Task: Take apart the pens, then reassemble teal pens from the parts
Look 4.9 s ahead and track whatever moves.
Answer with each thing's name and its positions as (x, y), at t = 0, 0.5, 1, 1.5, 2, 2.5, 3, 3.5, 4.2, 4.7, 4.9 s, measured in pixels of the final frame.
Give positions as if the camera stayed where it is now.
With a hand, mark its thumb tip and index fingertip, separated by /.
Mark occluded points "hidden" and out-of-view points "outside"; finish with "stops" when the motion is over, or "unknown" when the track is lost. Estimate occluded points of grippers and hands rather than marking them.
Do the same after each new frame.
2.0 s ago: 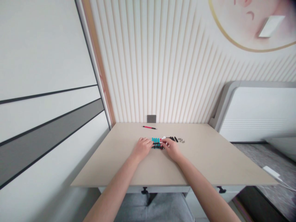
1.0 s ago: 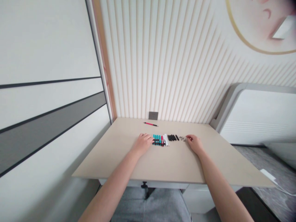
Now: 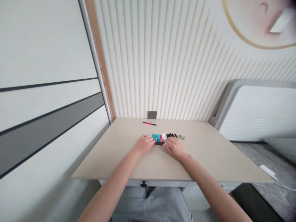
red pen barrel: (154, 144) (156, 145) (158, 142) (158, 142) (158, 142) (157, 141) (150, 134) (159, 143) (156, 140) (155, 135) (157, 138)
black pen grip: (160, 144) (160, 146) (165, 142) (165, 142) (166, 143) (166, 142) (168, 140) (167, 143) (168, 145) (169, 148) (168, 148)
thin white pen refill: hidden hidden hidden hidden hidden hidden hidden hidden (161, 144) (164, 145) (167, 142)
left hand: (156, 146)/(154, 145) (157, 147)/(156, 146) (155, 143)/(153, 142) (155, 143)/(154, 143) (155, 143)/(154, 143) (154, 142)/(154, 142) (148, 136)/(148, 136) (155, 143)/(155, 143) (154, 141)/(154, 140) stops
right hand: (165, 145)/(163, 142) (163, 148)/(162, 148) (168, 143)/(167, 142) (168, 144)/(166, 143) (167, 145)/(166, 141) (168, 144)/(166, 142) (170, 141)/(167, 139) (168, 144)/(166, 143) (168, 146)/(165, 145) (166, 149)/(165, 149) (168, 144)/(167, 143)

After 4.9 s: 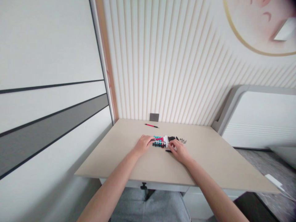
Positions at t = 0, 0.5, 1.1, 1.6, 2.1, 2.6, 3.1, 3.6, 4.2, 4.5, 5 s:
red pen barrel: (158, 139) (158, 139) (159, 149) (158, 150) (159, 150) (159, 148) (160, 148) (160, 148) stops
left hand: (155, 142)/(155, 140) (155, 141)/(155, 139) (157, 150)/(158, 149) (158, 151)/(157, 150) (157, 150)/(157, 150) (157, 150)/(156, 150) (160, 153)/(160, 149) (160, 151)/(160, 150) (160, 151)/(160, 150) (161, 153)/(159, 153) (162, 152)/(161, 152)
right hand: (169, 146)/(169, 145) (170, 144)/(170, 147) (172, 144)/(174, 150) (172, 145)/(173, 150) (171, 145)/(173, 151) (169, 151)/(171, 151) (166, 151)/(166, 150) (167, 151)/(164, 150) (166, 153)/(165, 151) stops

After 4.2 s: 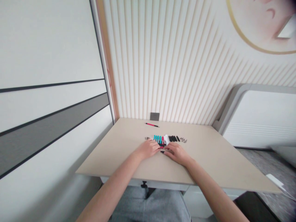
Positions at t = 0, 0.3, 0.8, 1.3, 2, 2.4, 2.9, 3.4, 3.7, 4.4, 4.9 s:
red pen barrel: (161, 149) (162, 148) (162, 148) (157, 147) (157, 147) (157, 147) (157, 147) (157, 147) (156, 146) (162, 148) (162, 148)
black pen grip: (163, 152) (163, 152) (163, 152) (164, 152) (180, 136) (177, 138) (177, 138) (177, 138) (178, 138) (180, 139) (180, 139)
left hand: (161, 151)/(160, 149) (162, 152)/(160, 152) (162, 151)/(161, 152) (143, 137)/(142, 140) (144, 139)/(143, 141) (145, 139)/(143, 141) (146, 138)/(146, 139) (154, 148)/(153, 147) (152, 146)/(152, 146) (158, 148)/(158, 148) (158, 146)/(159, 145)
right hand: (166, 153)/(165, 151) (166, 153)/(164, 153) (166, 152)/(165, 153) (167, 152)/(166, 151) (181, 137)/(182, 138) (177, 138)/(180, 140) (177, 139)/(179, 140) (178, 140)/(177, 140) (174, 142)/(172, 142) (167, 150)/(165, 149) (166, 152)/(165, 151)

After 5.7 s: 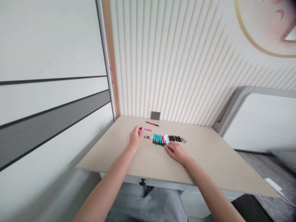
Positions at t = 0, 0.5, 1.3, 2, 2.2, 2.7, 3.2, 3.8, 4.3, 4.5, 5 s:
red pen barrel: (147, 129) (145, 130) (150, 132) (165, 135) (163, 136) (162, 138) stops
left hand: (143, 129)/(143, 129) (142, 130)/(142, 130) (146, 133)/(147, 133) (158, 147)/(164, 143) (158, 146)/(164, 143) (157, 146)/(162, 144) (157, 146)/(162, 144) (157, 146)/(162, 144) (157, 145)/(161, 144) (156, 145)/(160, 145) (155, 142)/(159, 141)
right hand: (167, 148)/(166, 150) (155, 136)/(156, 137) (156, 133)/(153, 131) (166, 136)/(166, 135) (164, 138)/(164, 137) (161, 139)/(161, 141) (162, 140)/(161, 140) (163, 132)/(162, 133) (158, 127)/(157, 127) (158, 127)/(158, 127) (160, 124)/(159, 126)

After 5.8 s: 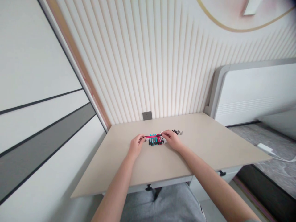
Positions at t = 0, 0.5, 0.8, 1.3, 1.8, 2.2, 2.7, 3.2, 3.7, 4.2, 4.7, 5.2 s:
right hand: (163, 135)/(161, 136) (162, 134)/(162, 140) (163, 133)/(166, 141) (165, 132)/(167, 139) (165, 133)/(165, 138) (164, 133)/(165, 139) (164, 133)/(166, 140) (164, 134)/(165, 140) (165, 133)/(168, 140) (163, 135)/(162, 135) (164, 133)/(162, 134) (164, 133)/(163, 132)

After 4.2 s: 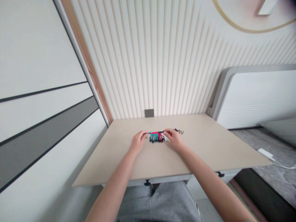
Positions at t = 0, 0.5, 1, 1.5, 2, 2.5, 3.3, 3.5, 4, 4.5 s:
red pen with black grip: (155, 133) (155, 133) (155, 132) (155, 132) (156, 133) (156, 134) (158, 138) stops
silver pen tip: hidden hidden (165, 129) (170, 126) (186, 128) (184, 129) stops
left hand: (147, 134)/(149, 134) (147, 134)/(148, 134) (147, 135)/(149, 134) (147, 135)/(149, 135) (148, 135)/(150, 135) (148, 136)/(150, 135) (152, 138)/(154, 138) (152, 140)/(155, 139) (152, 139)/(154, 140) (151, 138)/(154, 138)
right hand: (165, 132)/(163, 132) (166, 131)/(163, 132) (166, 131)/(164, 130) (171, 127)/(169, 126) (187, 129)/(185, 127) (185, 131)/(183, 128) (165, 141)/(163, 139) (166, 140)/(165, 140) (165, 140)/(165, 139) (166, 140)/(164, 137)

